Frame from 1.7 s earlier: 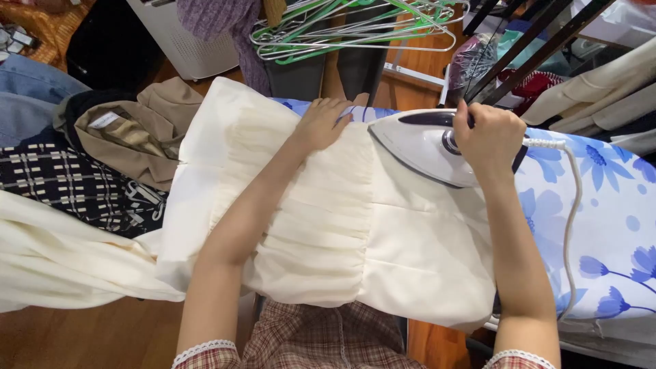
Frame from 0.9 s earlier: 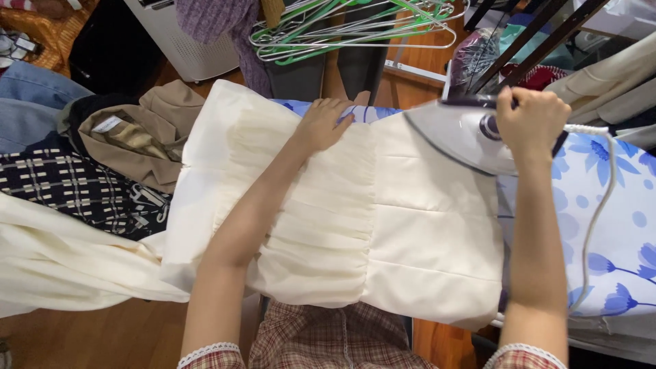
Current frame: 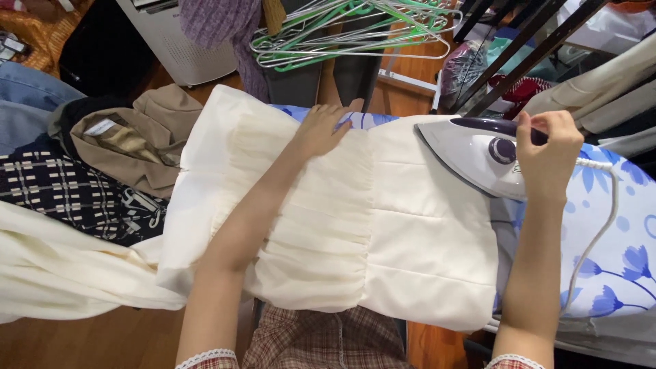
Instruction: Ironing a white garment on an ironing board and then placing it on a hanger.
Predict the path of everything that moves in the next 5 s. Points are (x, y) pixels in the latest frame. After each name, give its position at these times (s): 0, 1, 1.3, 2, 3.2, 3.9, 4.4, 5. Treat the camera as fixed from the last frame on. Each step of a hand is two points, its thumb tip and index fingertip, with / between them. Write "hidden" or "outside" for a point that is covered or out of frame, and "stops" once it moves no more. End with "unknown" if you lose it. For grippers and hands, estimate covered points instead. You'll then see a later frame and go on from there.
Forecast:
white and purple steam iron: (490, 154) (431, 193) (430, 200) (541, 222) hidden (454, 212) (489, 183) (462, 213)
left hand: (350, 120)/(352, 109) (349, 122)/(350, 111) (349, 122)/(350, 110) (407, 128)/(378, 133) (456, 152)/(462, 141) (352, 127)/(354, 113) (351, 124)/(361, 107) (350, 124)/(360, 107)
right hand: (523, 113)/(529, 123) (471, 152)/(478, 185) (460, 168)/(470, 188) (601, 199)/(597, 225) unknown

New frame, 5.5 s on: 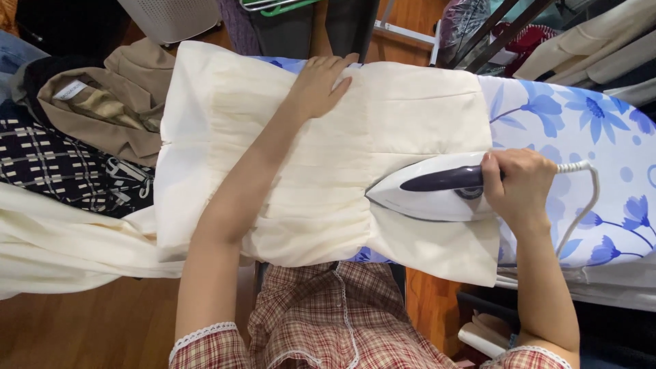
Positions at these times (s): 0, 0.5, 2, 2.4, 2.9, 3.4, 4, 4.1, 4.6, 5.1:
white and purple steam iron: (446, 187) (446, 212) (530, 173) (539, 128) (545, 113) (557, 161) (496, 154) (502, 136) (518, 102) (516, 152)
right hand: (493, 154)/(503, 185) (488, 188)/(497, 215) (595, 142)/(594, 170) (604, 100)/(597, 121) (611, 80)/(604, 99) (629, 139)/(605, 156) (560, 117)/(554, 143) (567, 102)/(564, 125) (577, 69)/(566, 86) (577, 121)/(576, 147)

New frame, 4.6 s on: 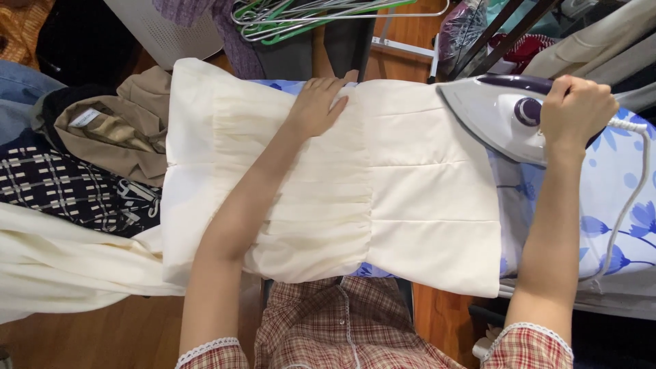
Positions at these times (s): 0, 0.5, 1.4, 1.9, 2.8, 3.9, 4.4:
white and purple steam iron: (512, 115) (513, 164) (521, 224) (420, 189) (438, 206) (520, 292) (465, 192)
right hand: (568, 81)/(559, 98) (571, 132)/(573, 158) (594, 206)/(573, 222) (461, 149)/(464, 171) (477, 176)/(491, 203) (577, 300)/(561, 303) (528, 163)/(523, 187)

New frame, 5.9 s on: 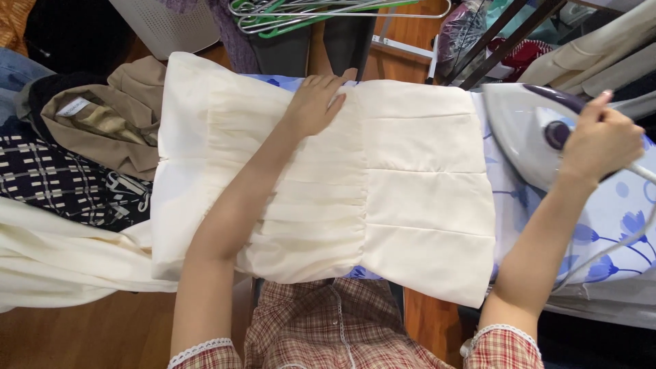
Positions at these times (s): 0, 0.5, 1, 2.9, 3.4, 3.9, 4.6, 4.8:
white and purple steam iron: (543, 131) (567, 143) (594, 157) (622, 190) (608, 168) (590, 140) (423, 126) (434, 112)
cream-white pleated dress: (326, 178) (326, 178) (326, 177) (376, 187) (403, 188) stops
left hand: (344, 93)/(349, 78) (345, 93)/(353, 74) (334, 80)/(322, 76) (469, 145)/(456, 101) (502, 134)/(487, 96) (515, 275)/(526, 225) (296, 93)/(280, 71) (297, 93)/(282, 74)

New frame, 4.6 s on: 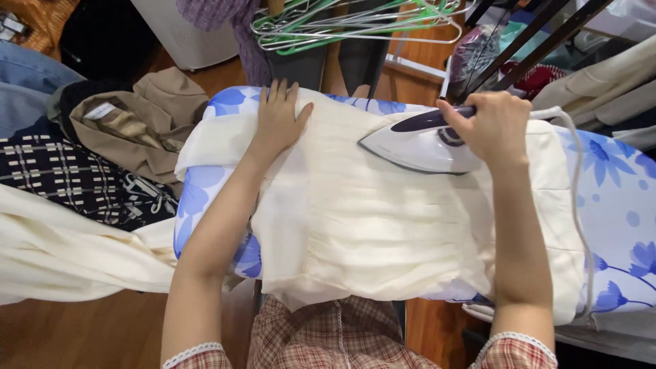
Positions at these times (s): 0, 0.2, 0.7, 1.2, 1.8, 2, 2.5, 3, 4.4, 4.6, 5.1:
white and purple steam iron: (433, 141) (444, 129) (433, 135) (413, 156) (388, 151) (387, 122) (386, 137) (379, 174) (333, 178) (336, 180) (337, 202)
left hand: (310, 104)/(296, 83) (311, 104)/(297, 85) (305, 102)/(298, 87) (305, 102)/(298, 88) (306, 102)/(299, 89) (304, 101)/(298, 87) (303, 101)/(297, 88) (296, 99)/(292, 88) (216, 147)/(216, 180) (272, 239)/(246, 229) (260, 275)/(263, 290)
right hand: (441, 101)/(477, 125) (470, 77)/(492, 115) (468, 81)/(477, 116) (414, 150)/(454, 134) (389, 151)/(418, 126) (379, 107)/(418, 97) (384, 127)/(419, 115) (381, 175)/(421, 157) (330, 169)/(375, 157) (333, 169)/(378, 158) (340, 211)/(369, 180)

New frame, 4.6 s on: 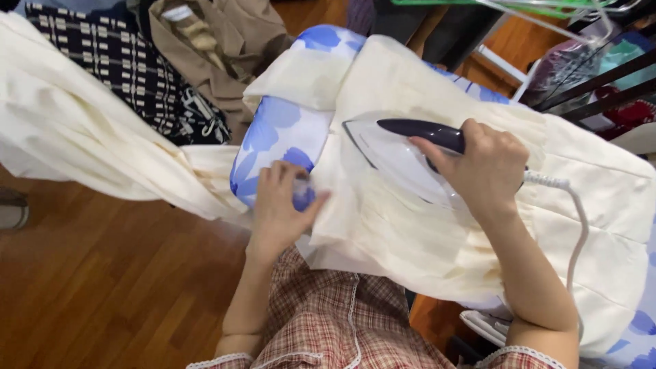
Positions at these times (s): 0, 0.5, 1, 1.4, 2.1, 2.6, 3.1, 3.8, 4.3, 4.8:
white and purple steam iron: (422, 159) (416, 182) (400, 189) (384, 191) (372, 193) (378, 193) (421, 131) (388, 112) (397, 83) (458, 117)
cream-white pleated dress: (461, 205) (461, 214) (458, 216) (458, 223) (457, 220) (459, 218) (463, 197) (458, 199) (455, 198) (467, 199)
left hand: (329, 198)/(305, 180) (307, 229)/(305, 245) (304, 245)/(305, 248) (303, 246)/(304, 250) (309, 251)/(309, 258) (307, 251)/(307, 257) (307, 245)/(306, 255) (309, 245)/(308, 253) (310, 244)/(308, 254) (251, 213)/(271, 219)
right hand: (413, 146)/(468, 149) (408, 192)/(452, 170) (391, 209)/(432, 180) (378, 209)/(419, 184) (364, 210)/(406, 179) (377, 213)/(404, 181) (418, 119)/(472, 117) (379, 92)/(435, 85) (386, 46)/(443, 62) (464, 91)/(507, 97)

